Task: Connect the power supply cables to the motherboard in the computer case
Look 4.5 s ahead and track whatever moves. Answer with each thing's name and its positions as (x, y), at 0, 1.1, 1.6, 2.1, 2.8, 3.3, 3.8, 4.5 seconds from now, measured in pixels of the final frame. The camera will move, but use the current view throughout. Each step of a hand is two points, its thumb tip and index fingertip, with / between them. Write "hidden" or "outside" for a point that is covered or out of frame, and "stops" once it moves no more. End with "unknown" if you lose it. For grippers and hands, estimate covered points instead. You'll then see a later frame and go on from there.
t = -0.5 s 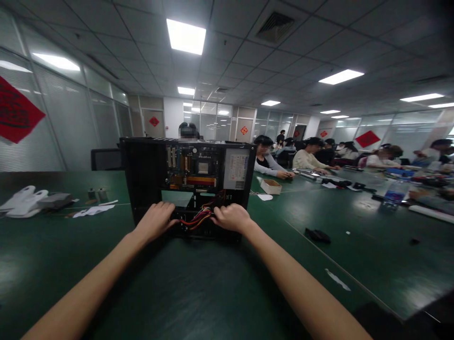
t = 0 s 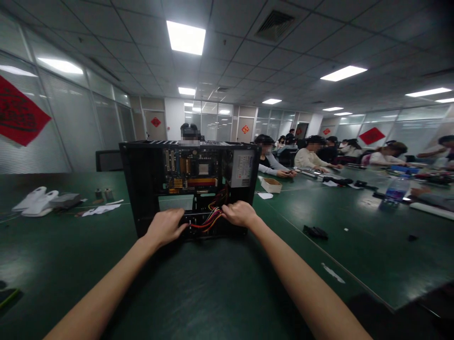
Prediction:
multicolored main power cable bundle: (207, 221) (207, 221) (207, 221) (207, 221) (214, 221) (230, 223) stops
left hand: (186, 224)/(182, 219) (187, 227)/(179, 226) stops
right hand: (221, 215)/(226, 212) (223, 218)/(230, 219) (223, 218)/(231, 219) (222, 220)/(231, 220) (203, 250)/(198, 243) (205, 251)/(213, 245) (200, 255)/(214, 247) (198, 260)/(214, 247)

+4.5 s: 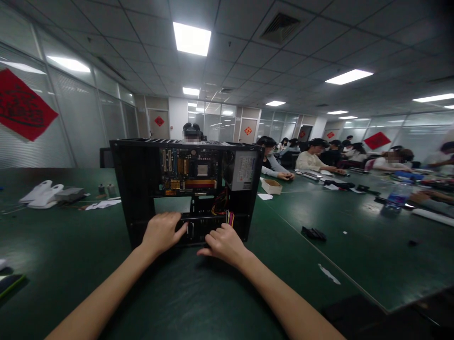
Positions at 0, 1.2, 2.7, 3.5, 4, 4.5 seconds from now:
multicolored main power cable bundle: (228, 218) (208, 193) (198, 194) (202, 207) stops
left hand: (185, 224)/(178, 223) (208, 197)/(208, 176) (189, 187)/(194, 180) (195, 198)/(200, 197) stops
right hand: (196, 256)/(211, 244) (203, 171)/(205, 184) (204, 185)/(193, 177) (210, 201)/(209, 198) stops

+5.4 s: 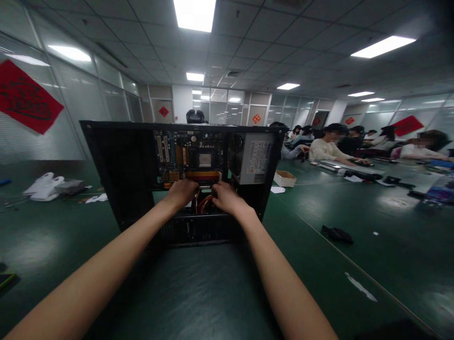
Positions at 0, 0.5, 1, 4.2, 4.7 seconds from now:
right hand: (214, 199)/(212, 194) (210, 195)/(204, 192) (209, 189)/(207, 188) unknown

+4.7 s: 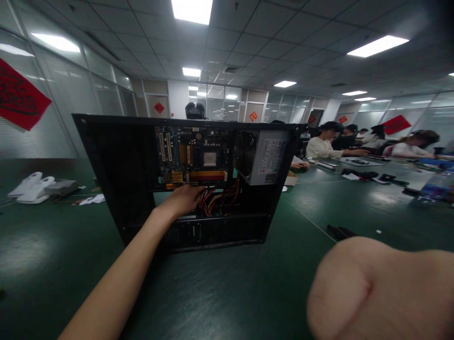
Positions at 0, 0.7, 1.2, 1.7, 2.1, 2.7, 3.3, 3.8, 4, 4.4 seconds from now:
black computer case: (190, 182) (190, 182) (190, 182) (190, 182) (190, 182) (190, 182) (193, 195) (193, 193) (191, 194) (191, 199)
left hand: (202, 194)/(208, 188) (200, 190)/(204, 189) (202, 189)/(203, 190) (203, 189)/(203, 190) (203, 189)/(202, 189) (197, 206)/(193, 216) (197, 224)/(197, 217) (199, 230)/(199, 215) (199, 230)/(198, 216) (193, 229)/(199, 223)

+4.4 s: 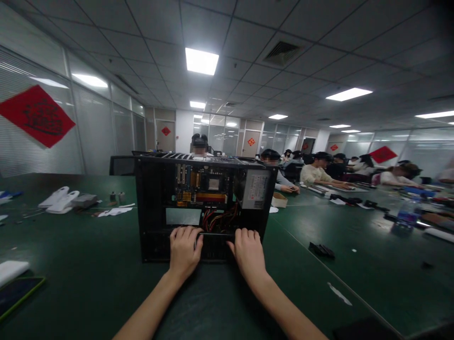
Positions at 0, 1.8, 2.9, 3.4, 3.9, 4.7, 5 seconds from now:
black computer case: (204, 208) hidden hidden hidden (203, 220) (208, 202) (206, 201)

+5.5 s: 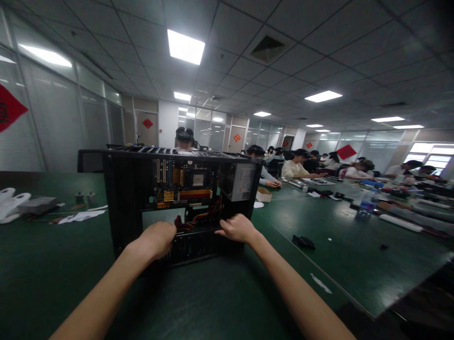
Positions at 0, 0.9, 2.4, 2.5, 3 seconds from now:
thin power cable with black connectors: (179, 224) (178, 209) (190, 213) (190, 213) (198, 208)
left hand: (166, 240)/(170, 241) (175, 232)/(179, 204) (187, 223)/(195, 206) (187, 222)/(194, 202) (200, 222)/(202, 196)
right hand: (215, 233)/(226, 228) (182, 198)/(183, 204) (186, 220)/(185, 219) (186, 220)/(184, 218) (198, 212)/(196, 215)

